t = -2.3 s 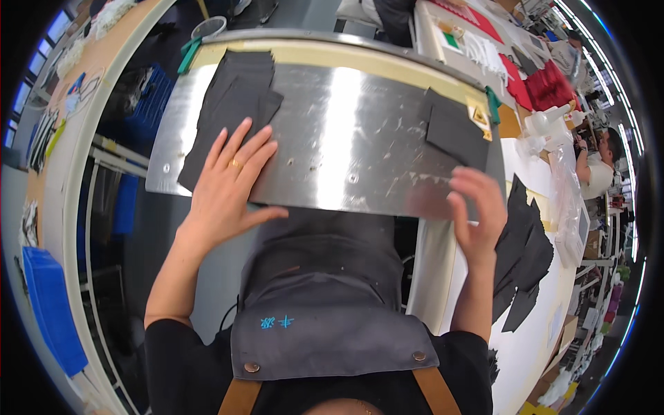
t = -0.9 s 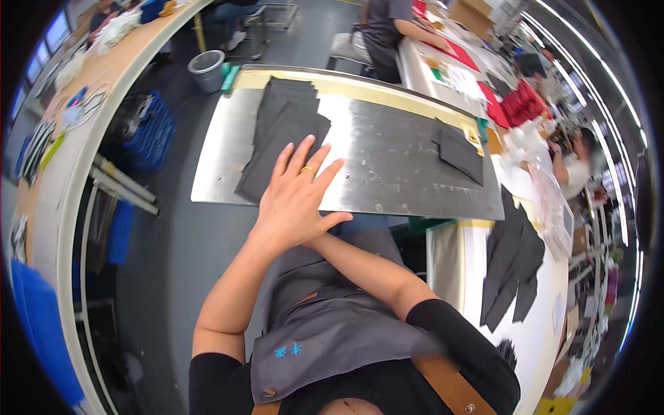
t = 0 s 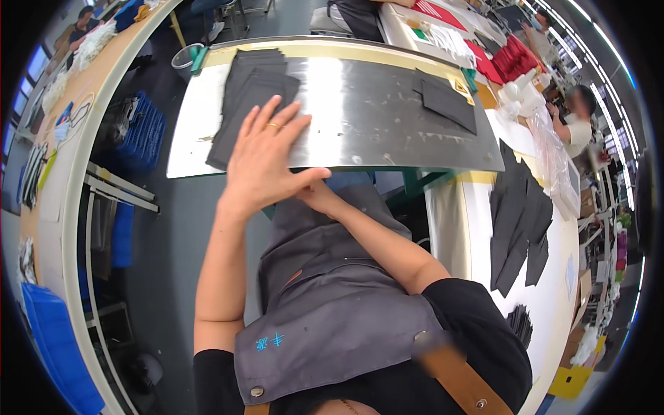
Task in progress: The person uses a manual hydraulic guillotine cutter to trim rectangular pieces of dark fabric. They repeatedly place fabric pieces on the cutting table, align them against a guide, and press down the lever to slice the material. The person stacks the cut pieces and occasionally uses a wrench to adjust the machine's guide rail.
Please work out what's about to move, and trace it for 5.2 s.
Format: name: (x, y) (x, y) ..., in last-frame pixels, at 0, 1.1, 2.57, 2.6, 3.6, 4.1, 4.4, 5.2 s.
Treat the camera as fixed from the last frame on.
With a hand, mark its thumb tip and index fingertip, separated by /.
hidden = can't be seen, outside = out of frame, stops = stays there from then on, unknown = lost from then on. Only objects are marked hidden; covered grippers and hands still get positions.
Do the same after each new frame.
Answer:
flat metal wrench: hidden hidden hidden hidden (346, 195) outside outside (282, 12)
left hand: (321, 172)/(305, 117) (333, 234)/(332, 230) (344, 234)/(333, 213) (343, 234)/(333, 213) (341, 231)/(330, 219) (327, 232)/(321, 227) unknown
right hand: (288, 186)/(285, 177) (313, 208)/(305, 204) (274, 172)/(267, 180) (274, 171)/(266, 180) (331, 199)/(331, 224) outside outside (274, 8)/(271, 14)

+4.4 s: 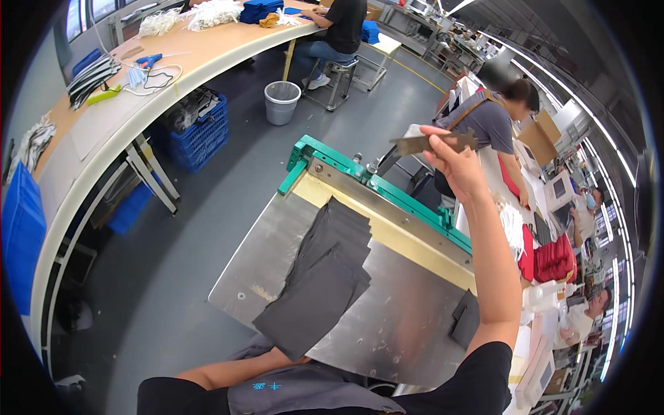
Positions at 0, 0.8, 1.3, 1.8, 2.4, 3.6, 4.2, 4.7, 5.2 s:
flat metal wrench: (435, 142) (394, 158) (388, 145) (390, 160) (387, 170) (367, 143) (374, 146) (362, 142) (353, 140)
right hand: (432, 135)/(423, 130) (390, 151)/(383, 150) (381, 144)/(373, 143) (397, 151)/(385, 155) (394, 173)/(387, 172) (376, 139)/(382, 140) (382, 143)/(384, 143) (368, 136)/(373, 136) (356, 129)/(360, 129)

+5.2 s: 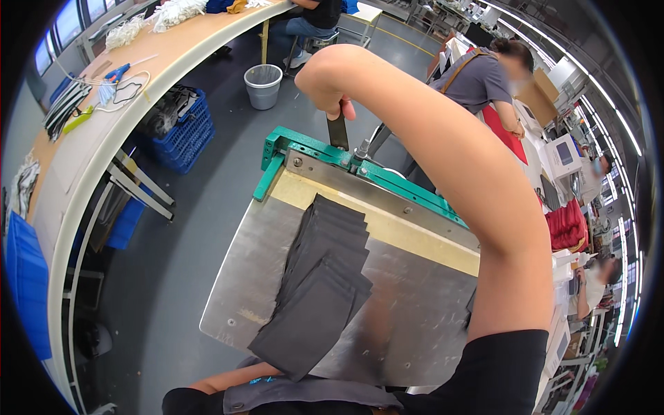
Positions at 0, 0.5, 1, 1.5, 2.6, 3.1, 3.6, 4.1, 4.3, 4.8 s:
flat metal wrench: (336, 122) (357, 115) hidden hidden hidden hidden hidden hidden hidden hidden
dark rectangular fabric piece: (310, 319) (310, 319) (310, 319) (310, 319) (322, 284) (310, 289) (307, 299) (336, 257) (420, 279) (420, 290)
right hand: (338, 109)/(343, 109) (372, 109)/(381, 110) (347, 393)/(350, 388) (295, 307)/(299, 293) outside/(328, 404) (367, 325)/(360, 311) (319, 346)/(319, 330) (321, 338)/(322, 315) (393, 351)/(397, 333) (462, 310)/(476, 278)

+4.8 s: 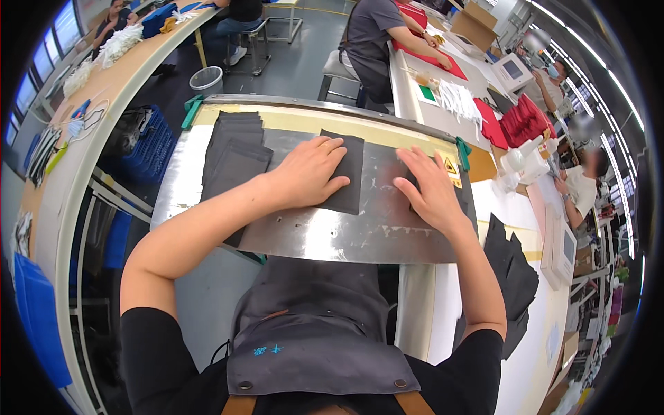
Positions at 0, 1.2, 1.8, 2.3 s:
dark rectangular fabric piece: (339, 173) (341, 148) (340, 150) (337, 157)
left hand: (344, 182)/(341, 151) (333, 148)/(330, 122) (331, 152)/(328, 123) (326, 161)/(336, 153)
right hand: (394, 185)/(398, 153) (358, 151)/(363, 128) (358, 153)/(363, 132) (356, 157)/(362, 153)

